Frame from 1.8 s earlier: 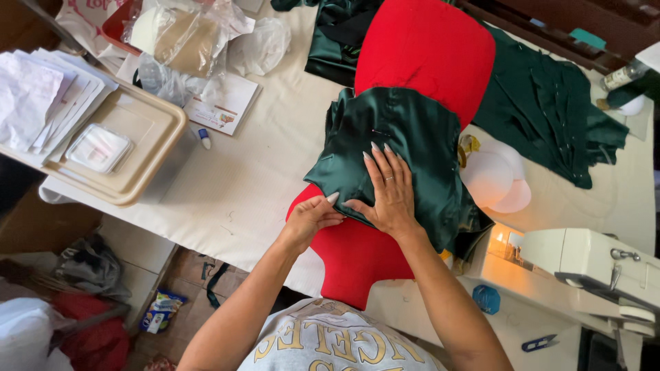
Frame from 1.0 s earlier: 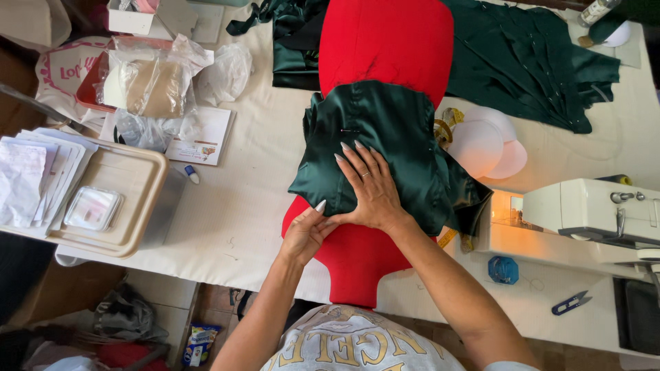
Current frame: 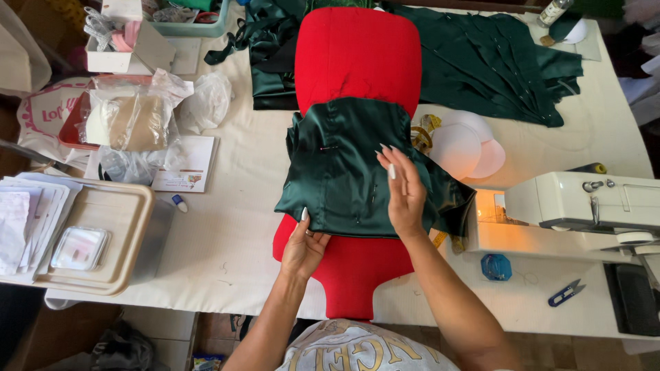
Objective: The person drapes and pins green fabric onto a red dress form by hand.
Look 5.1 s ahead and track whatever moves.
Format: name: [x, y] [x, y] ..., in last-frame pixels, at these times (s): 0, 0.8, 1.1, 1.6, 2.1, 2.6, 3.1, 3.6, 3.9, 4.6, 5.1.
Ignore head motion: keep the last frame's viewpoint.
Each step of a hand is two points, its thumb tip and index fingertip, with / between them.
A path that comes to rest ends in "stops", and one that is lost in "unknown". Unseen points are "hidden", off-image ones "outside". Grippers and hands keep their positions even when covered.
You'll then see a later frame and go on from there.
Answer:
straight sewing pin: hidden hidden hidden hidden hidden hidden hidden [508, 268] [503, 271] [447, 274] hidden
left hand: [306, 212]/[312, 209] [320, 220]/[318, 215] [317, 210]/[318, 205] [314, 209]/[315, 204] [303, 209]/[306, 209] [298, 210]/[302, 209] [304, 206]/[308, 206] [298, 212]/[302, 211] [307, 209]/[311, 207] stops
right hand: [391, 173]/[393, 149] [322, 230]/[343, 179] [322, 233]/[349, 173] [317, 191]/[337, 141] [457, 264]/[458, 253] [507, 270]/[508, 265] [496, 266]/[501, 267] [511, 266]/[515, 262] [503, 267]/[510, 265] [457, 277]/[447, 273] [449, 283]/[445, 276]

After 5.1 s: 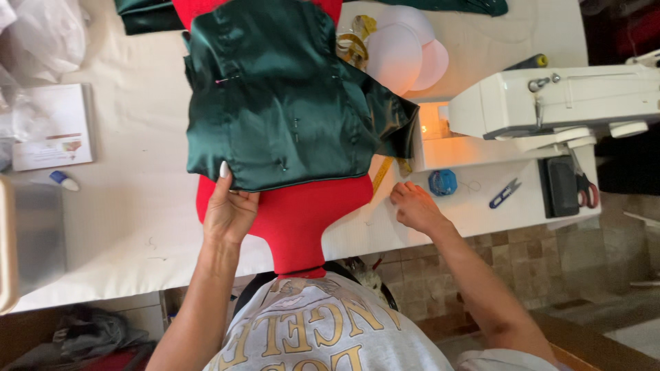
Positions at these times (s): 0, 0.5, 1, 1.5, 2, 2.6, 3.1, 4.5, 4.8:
straight sewing pin: hidden hidden hidden [403, 217] [332, 187] hidden hidden hidden hidden
left hand: [225, 166]/[230, 163] [228, 164]/[232, 160] [234, 175]/[235, 170] [223, 220]/[231, 231] [237, 171]/[259, 131] [242, 157]/[267, 121] [240, 152]/[251, 85] [254, 133]/[248, 89] [247, 124]/[235, 86]
right hand: [400, 209]/[396, 204] [412, 206]/[416, 199] [398, 213]/[406, 211] [406, 212]/[413, 213] [334, 197]/[333, 185] [271, 160]/[283, 138] [255, 164]/[270, 139] [274, 142]/[272, 115] [271, 141]/[272, 114]

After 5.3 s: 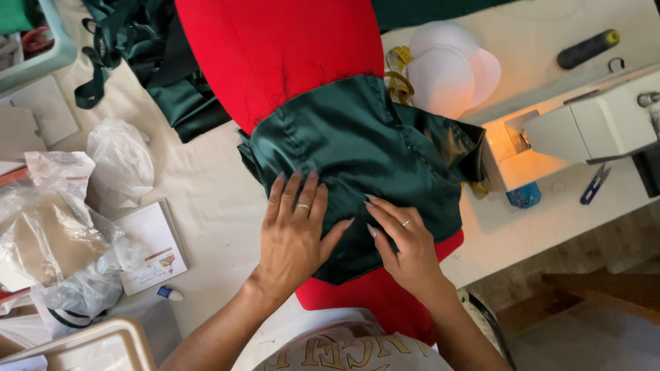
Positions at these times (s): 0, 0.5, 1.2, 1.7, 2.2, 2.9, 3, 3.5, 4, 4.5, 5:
straight sewing pin: hidden [401, 209] [397, 212] [395, 215] [375, 208] [384, 211] [379, 214] [368, 230] [376, 222] [371, 225] [366, 222]
left hand: [352, 218]/[323, 186] [368, 255]/[367, 209] [358, 254]/[367, 210] [356, 256]/[365, 211] [357, 255]/[357, 196] [353, 256]/[354, 197] [354, 256]/[354, 196] [355, 256]/[354, 196] [357, 254]/[360, 208] [357, 256]/[361, 204] [357, 255]/[360, 202]
right hand: [373, 228]/[365, 204] [409, 221]/[401, 205] [386, 230]/[376, 212] [411, 221]/[419, 213] [391, 215]/[378, 206] [397, 218]/[392, 212] [390, 222]/[384, 215] [379, 235]/[377, 229] [389, 229]/[374, 216] [376, 232]/[373, 226] [374, 225]/[379, 217]

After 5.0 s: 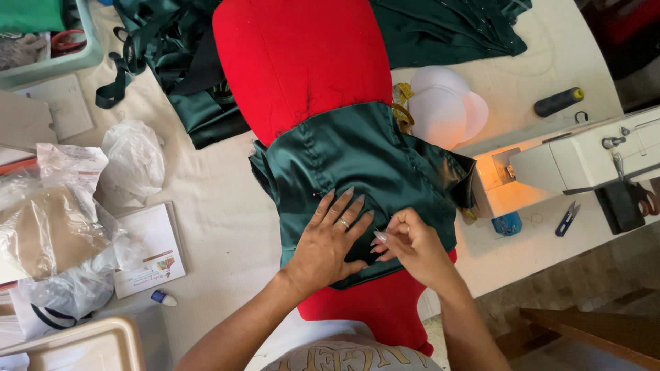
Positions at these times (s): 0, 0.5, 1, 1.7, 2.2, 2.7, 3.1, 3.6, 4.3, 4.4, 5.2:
dark green satin bodice: [359, 191] [362, 190] [363, 191] [363, 191] [364, 191] [370, 191] [374, 191] [380, 185] stops
left hand: [362, 266]/[371, 215] [364, 267]/[366, 214] [365, 266]/[368, 216] [365, 265]/[368, 216] [363, 263]/[368, 213] [369, 263]/[367, 215] [371, 262]/[369, 215] [372, 261]/[377, 216] [376, 267]/[381, 222] [376, 267]/[382, 222] [353, 229]/[341, 186]
right hand: [382, 237]/[386, 230] [381, 242]/[383, 233] [379, 239]/[384, 239] [376, 235]/[391, 225] [376, 241]/[382, 232] [375, 237]/[393, 234] [376, 233]/[394, 230] [416, 267]/[412, 247] [504, 218]/[505, 223] [501, 217]/[506, 224] [506, 226]/[505, 219]

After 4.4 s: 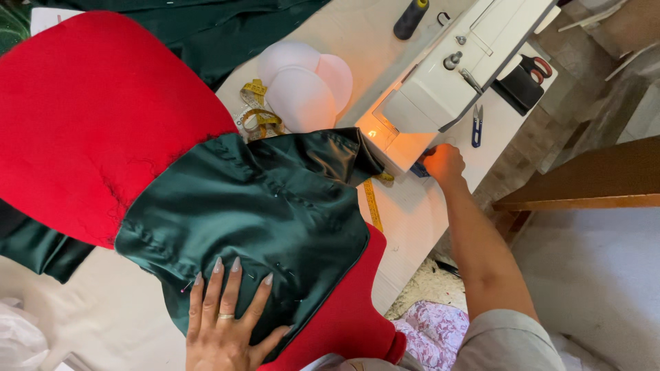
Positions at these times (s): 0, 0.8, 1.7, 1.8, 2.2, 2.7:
dark green satin bodice: [245, 227] [245, 234] [245, 243] [246, 244] [241, 272] [255, 268]
straight sewing pin: hidden hidden [433, 154] [433, 154] [434, 157] [427, 193]
left hand: [292, 322]/[269, 277] [241, 305]/[194, 278] [242, 309]/[195, 272] [244, 307]/[194, 270] [248, 326]/[162, 295] [237, 338]/[193, 339]
right hand: [420, 158]/[428, 161] [428, 165]/[425, 158] [430, 158]/[435, 150] [438, 158]/[434, 148] [438, 153]/[436, 152] [434, 197]/[430, 190]

